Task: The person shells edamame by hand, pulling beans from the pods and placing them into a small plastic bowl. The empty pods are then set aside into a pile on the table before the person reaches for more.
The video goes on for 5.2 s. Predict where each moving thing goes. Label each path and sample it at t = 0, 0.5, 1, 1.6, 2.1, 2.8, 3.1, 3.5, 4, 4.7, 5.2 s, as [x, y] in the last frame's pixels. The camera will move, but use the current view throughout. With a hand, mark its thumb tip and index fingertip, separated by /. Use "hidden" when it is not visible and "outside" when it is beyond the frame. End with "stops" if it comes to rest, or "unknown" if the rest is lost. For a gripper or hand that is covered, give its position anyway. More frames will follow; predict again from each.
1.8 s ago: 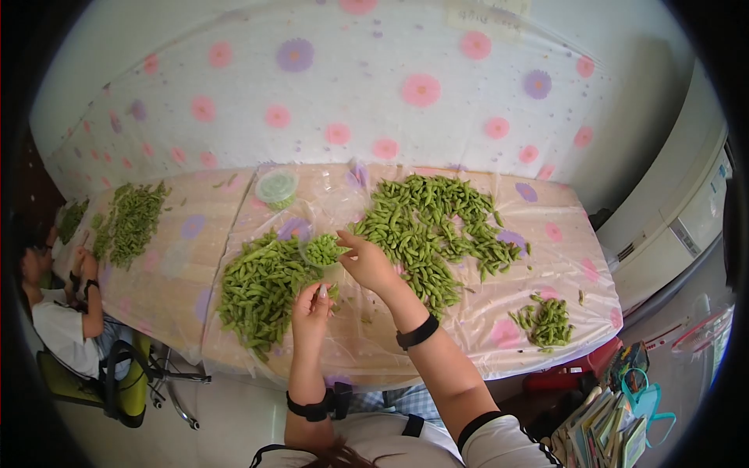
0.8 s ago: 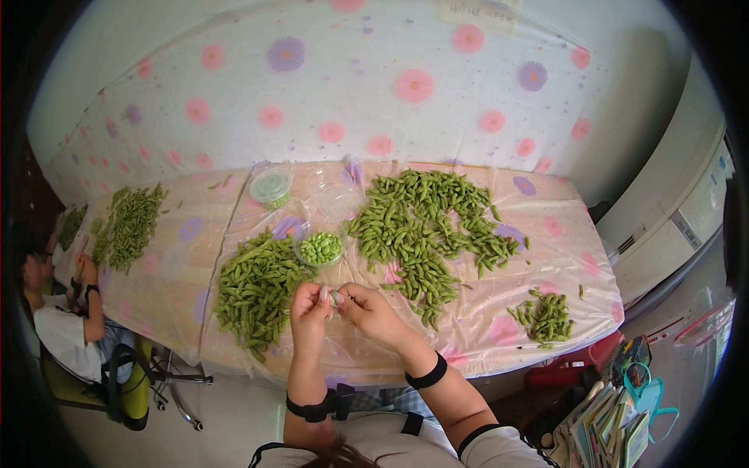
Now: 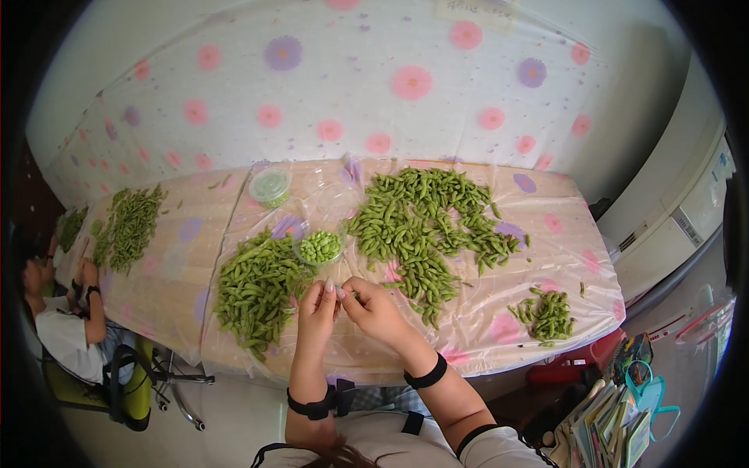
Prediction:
green edamame pod: [338, 296] [340, 302] [338, 307] [336, 301] [345, 294] [333, 296] [328, 300] [317, 305] [297, 294] [335, 288] [344, 289]
left hand: [328, 283]/[335, 289] [329, 291]/[344, 290] [329, 296]/[340, 297] [329, 299]/[336, 287] [334, 285]/[340, 293] [320, 290]/[335, 293] [320, 292]/[331, 296] [308, 295]/[320, 302] [284, 289]/[289, 289] [331, 282]/[332, 282] [337, 286]/[339, 284]
right hand: [341, 294]/[345, 300] [344, 298]/[344, 306] [341, 302]/[343, 311] [342, 297]/[343, 304] [341, 294]/[343, 299] [344, 283]/[345, 292] [347, 277]/[347, 287] [354, 272]/[354, 276] [322, 294]/[307, 271] [352, 300]/[337, 280] [354, 290]/[351, 285]

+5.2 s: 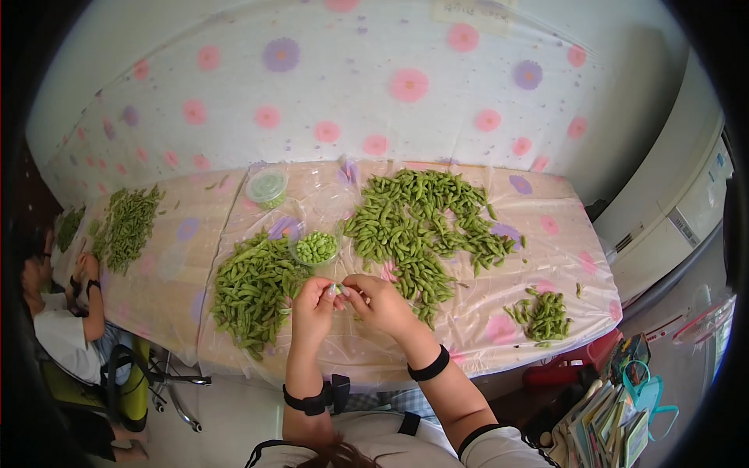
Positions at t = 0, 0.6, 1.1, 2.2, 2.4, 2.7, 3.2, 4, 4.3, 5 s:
green edamame pod: hidden hidden hidden hidden hidden hidden hidden [381, 263] [372, 273] [369, 288]
left hand: [333, 286]/[335, 284] [342, 293]/[343, 297] [346, 302]/[336, 305] [291, 246]/[283, 228] [274, 258]/[274, 251] [282, 261]/[286, 254] [316, 282]/[320, 276] [374, 268]/[376, 264] [360, 277]/[360, 275] [360, 290]/[366, 291]
right hand: [350, 290]/[347, 285] [351, 298]/[356, 303] [347, 297]/[349, 306] [348, 295]/[353, 304] [341, 295]/[346, 298] [317, 298]/[309, 276] [432, 279]/[428, 275] [392, 257]/[388, 257] [382, 266]/[383, 274] [383, 282]/[370, 282]

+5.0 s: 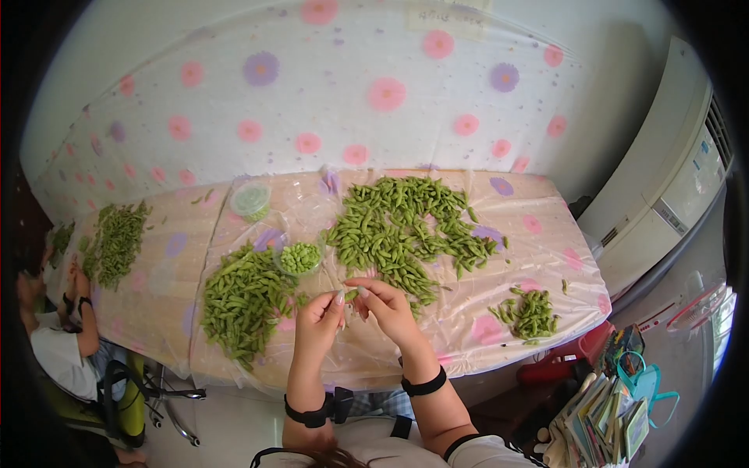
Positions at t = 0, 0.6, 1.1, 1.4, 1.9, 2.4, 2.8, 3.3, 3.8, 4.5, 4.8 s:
green edamame pod: [350, 295] [350, 303] [350, 311] [350, 317] [356, 298] [354, 316] [358, 333] [354, 330] [355, 322] stops
left hand: [341, 296]/[348, 298] [336, 304]/[336, 297] [332, 317]/[337, 304] [337, 318]/[340, 310] [337, 300]/[334, 288] [336, 331]/[340, 316] [349, 343]/[360, 338] [347, 335]/[357, 335] [345, 333]/[352, 322] [345, 313]/[340, 329] [342, 315]/[342, 327]
right hand: [363, 289]/[350, 289] [363, 309]/[354, 298] [365, 318]/[354, 310] [366, 324]/[357, 316] [353, 306]/[346, 295] [364, 317]/[360, 312] [365, 327]/[367, 327] [359, 324]/[361, 323] [356, 310]/[359, 322] [353, 314]/[361, 319] [352, 313]/[349, 327]

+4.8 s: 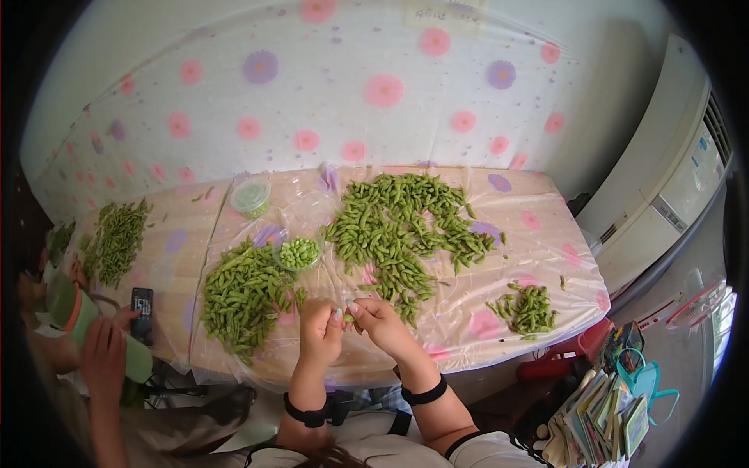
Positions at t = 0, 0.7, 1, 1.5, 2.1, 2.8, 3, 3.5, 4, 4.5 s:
green edamame pod: [348, 317] [350, 316] [349, 317] [346, 315] [357, 325] [345, 333] [332, 329] [340, 327] [320, 304] [336, 325]
left hand: [340, 307]/[340, 320] [345, 309]/[345, 317] [342, 308]/[341, 317] [340, 309]/[337, 316] [351, 330]/[358, 319] [347, 326]/[351, 322] [336, 325]/[336, 320] [338, 325]/[340, 321] [322, 308]/[320, 293] [342, 329]/[330, 316]
right hand: [349, 306]/[347, 320] [352, 303]/[347, 319] [350, 304]/[345, 320] [348, 311]/[350, 314] [351, 333]/[343, 317] [343, 342]/[335, 319] [369, 343]/[362, 292] [615, 393]/[594, 391] [599, 378]/[568, 379] [342, 327]/[349, 325]

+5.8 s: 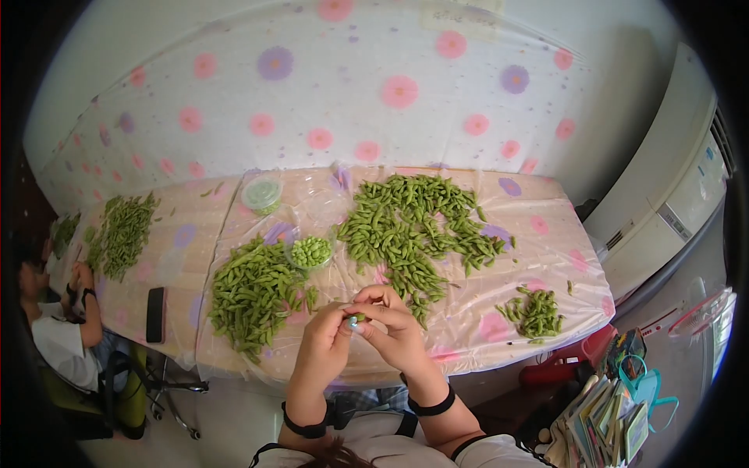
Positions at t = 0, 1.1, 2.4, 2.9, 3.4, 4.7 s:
green edamame pod: [357, 318] [370, 328] [363, 323] [367, 322] [370, 332] [362, 318]
left hand: [356, 323]/[355, 308] [366, 339]/[371, 325] [355, 333]/[362, 323] [363, 327]/[367, 321] [376, 332]/[370, 319] [354, 322]/[358, 307]
right hand: [357, 324]/[351, 305] [376, 323]/[381, 322] [369, 321]/[374, 323] [372, 317]/[376, 322] [375, 316]/[368, 333] [370, 313]/[363, 339]

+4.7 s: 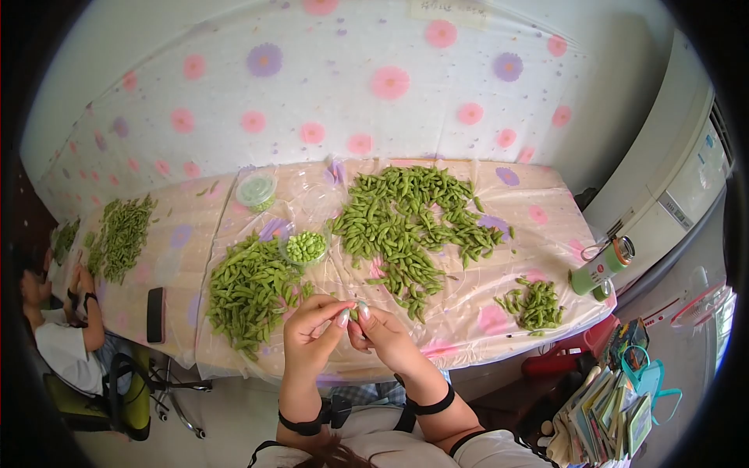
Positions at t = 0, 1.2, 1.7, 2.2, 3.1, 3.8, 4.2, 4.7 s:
green edamame pod: [353, 314] [354, 315] [355, 318] [355, 320] [351, 322] [356, 321] [354, 317] [355, 333]
left hand: [345, 318]/[348, 302] [346, 321]/[349, 304] [354, 314]/[345, 325] [340, 311]/[341, 327] [347, 318]/[346, 330] [352, 323]/[344, 313] [355, 317]/[350, 304] [346, 335]/[343, 319]
right hand: [362, 308]/[356, 335] [360, 315]/[354, 328] [364, 324]/[366, 320] [362, 329]/[358, 312] [357, 325]/[360, 327] [363, 318]/[359, 307] [362, 315]/[363, 294] [371, 344]/[358, 326]

